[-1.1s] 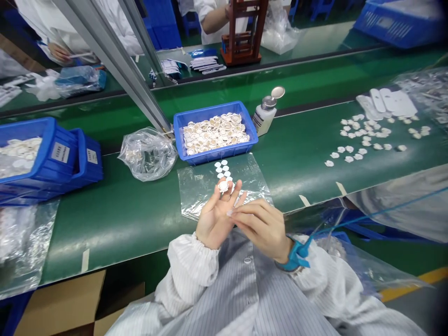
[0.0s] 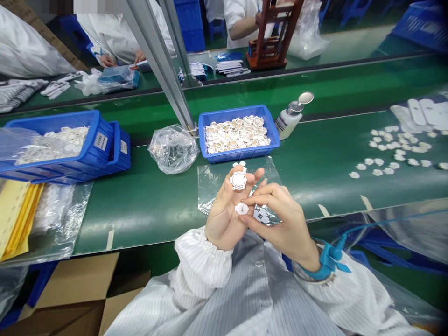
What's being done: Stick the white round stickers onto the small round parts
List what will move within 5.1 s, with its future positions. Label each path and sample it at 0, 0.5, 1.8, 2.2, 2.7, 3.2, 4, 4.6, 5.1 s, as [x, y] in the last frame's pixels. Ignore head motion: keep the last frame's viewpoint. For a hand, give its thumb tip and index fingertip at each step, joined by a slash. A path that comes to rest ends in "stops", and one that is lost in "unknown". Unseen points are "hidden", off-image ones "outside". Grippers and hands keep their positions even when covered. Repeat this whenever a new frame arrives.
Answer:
small round white part: [239, 180] [248, 195] [257, 197] [260, 196] [258, 194] [260, 191] [267, 194] [267, 194] [276, 181]
white round sticker: [242, 209] [257, 196] [252, 198] [254, 197] [253, 194] [255, 191] [263, 194] [263, 194] hidden
left hand: [229, 173]/[238, 169] [244, 191]/[248, 184] [248, 197]/[251, 188] [249, 194]/[252, 184] [251, 194]/[252, 182] [253, 192]/[254, 180] [257, 191]/[262, 181] [260, 195]/[261, 181] [275, 187]/[263, 171]
right hand: [242, 212]/[244, 207] [258, 200]/[257, 191] [252, 200]/[253, 196] [254, 199]/[256, 194] [254, 194]/[256, 191] [258, 190]/[258, 189] [264, 196]/[265, 192] [263, 202]/[265, 180] [271, 179]/[270, 178]

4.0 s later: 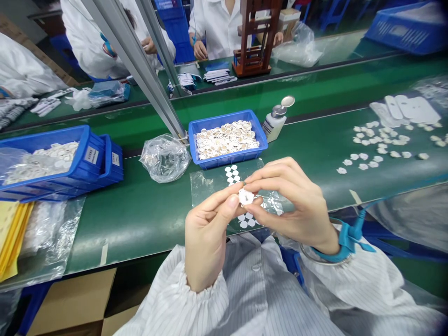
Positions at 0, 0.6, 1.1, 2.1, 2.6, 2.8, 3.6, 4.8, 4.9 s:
small round white part: [246, 197] [245, 197] [262, 183] [354, 171] stops
small round white part: hidden hidden hidden hidden [234, 158] [240, 176] [241, 192] [242, 202] [243, 202]
left hand: [240, 195]/[245, 184] [243, 198]/[243, 185] [262, 189]/[252, 174] [228, 142]/[225, 141] [240, 159]/[235, 153] [252, 182]/[241, 166] [243, 197]/[242, 182] [249, 212]/[243, 195] [250, 213]/[244, 197]
right hand: [248, 199]/[247, 195] [245, 205]/[246, 183] [260, 181]/[259, 180] [355, 176]/[355, 174] [292, 165]/[289, 162] [247, 178]/[246, 173] [246, 192]/[245, 191] [248, 202]/[247, 202] [249, 202]/[247, 202]

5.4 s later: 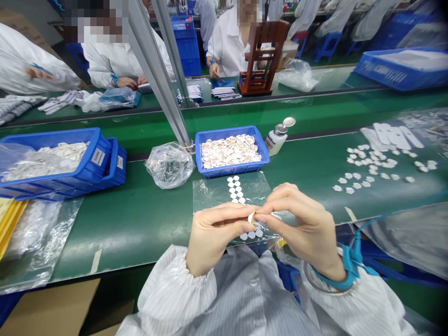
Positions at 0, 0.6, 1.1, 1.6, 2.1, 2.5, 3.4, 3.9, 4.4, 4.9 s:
small round white part: [251, 217] [254, 217] [257, 213] [259, 215] [257, 211] [257, 213] [258, 210] [259, 216] [251, 205] [231, 210]
left hand: [261, 228]/[255, 213] [261, 227]/[259, 214] [262, 222]/[260, 206] [263, 223]/[267, 210] [263, 220]/[260, 206] [263, 223]/[265, 210] [263, 220]/[259, 205] [266, 225]/[265, 213] [255, 210]/[248, 198] [230, 211]/[230, 206]
right hand: [257, 214]/[259, 217] [259, 213]/[263, 217] [262, 210]/[266, 214] [265, 211]/[267, 215] [263, 209]/[265, 212] [262, 210]/[266, 214] [264, 212]/[265, 211] [264, 212]/[268, 217] [283, 220]/[290, 226] [308, 232]/[304, 232]

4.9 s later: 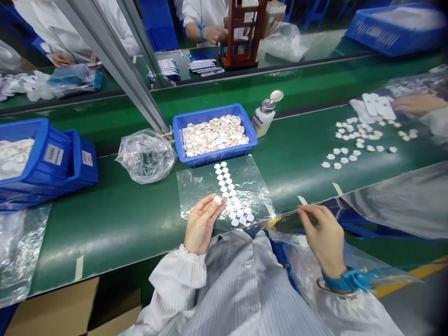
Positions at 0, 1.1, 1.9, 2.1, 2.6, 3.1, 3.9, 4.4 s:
small round white part: [218, 200] [221, 186] [192, 174] [195, 175] [214, 206] [217, 210] [217, 212] [219, 213]
white round sticker: hidden [219, 221] [207, 231] [207, 244] [219, 209] [218, 212] stops
left hand: [217, 201]/[216, 196] [217, 186]/[217, 182] [185, 172]/[192, 165] [188, 173]/[198, 168] [209, 210]/[215, 194] [213, 214]/[221, 198] stops
right hand: [296, 212]/[293, 211] [224, 214]/[219, 215] [209, 239]/[207, 230] [211, 249]/[209, 237] [220, 212]/[215, 207] [221, 213]/[215, 210] [222, 212]/[216, 211] [224, 211]/[218, 208]

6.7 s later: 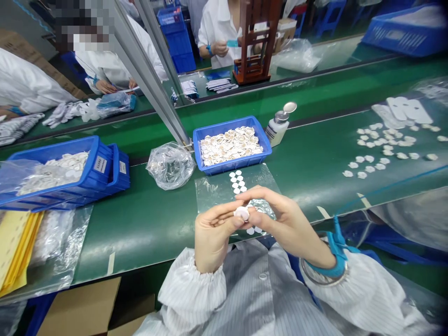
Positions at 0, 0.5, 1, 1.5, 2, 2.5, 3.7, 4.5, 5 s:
small round white part: [242, 214] [247, 222] [251, 230] [327, 179] [346, 161] hidden [348, 176] stops
small round white part: hidden hidden hidden hidden hidden hidden [227, 191] [223, 210] [225, 209]
left hand: [247, 218]/[243, 202] [243, 225]/[247, 217] [241, 229]/[232, 193] [214, 197]/[216, 194] [229, 146]/[232, 143] [235, 140]/[234, 139] [227, 192]/[222, 190] [223, 212]/[223, 201] [227, 213]/[225, 200]
right hand: [245, 215]/[237, 201] [243, 232]/[239, 212] [259, 228]/[253, 234] [321, 177]/[324, 179] [341, 162]/[346, 161] [338, 162]/[338, 159] [228, 192]/[227, 188] [229, 204]/[224, 207] [233, 207]/[230, 210]

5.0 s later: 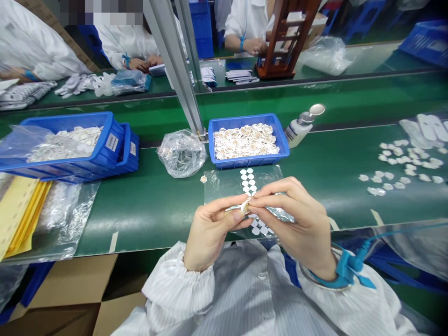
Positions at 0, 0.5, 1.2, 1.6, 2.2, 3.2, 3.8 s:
small round white part: [245, 206] [249, 206] [252, 214] [255, 216] [253, 214] [227, 192] [240, 207]
left hand: [249, 212]/[246, 197] [250, 214]/[252, 200] [251, 221]/[254, 209] [256, 224]/[258, 212] [254, 220]/[254, 210] [226, 195]/[226, 186] [238, 210]/[237, 202]
right hand: [253, 206]/[251, 208] [255, 208]/[257, 207] [255, 213]/[258, 212] [259, 213]/[262, 215] [258, 209]/[263, 212] [349, 226]/[355, 224] [288, 229]/[286, 225]

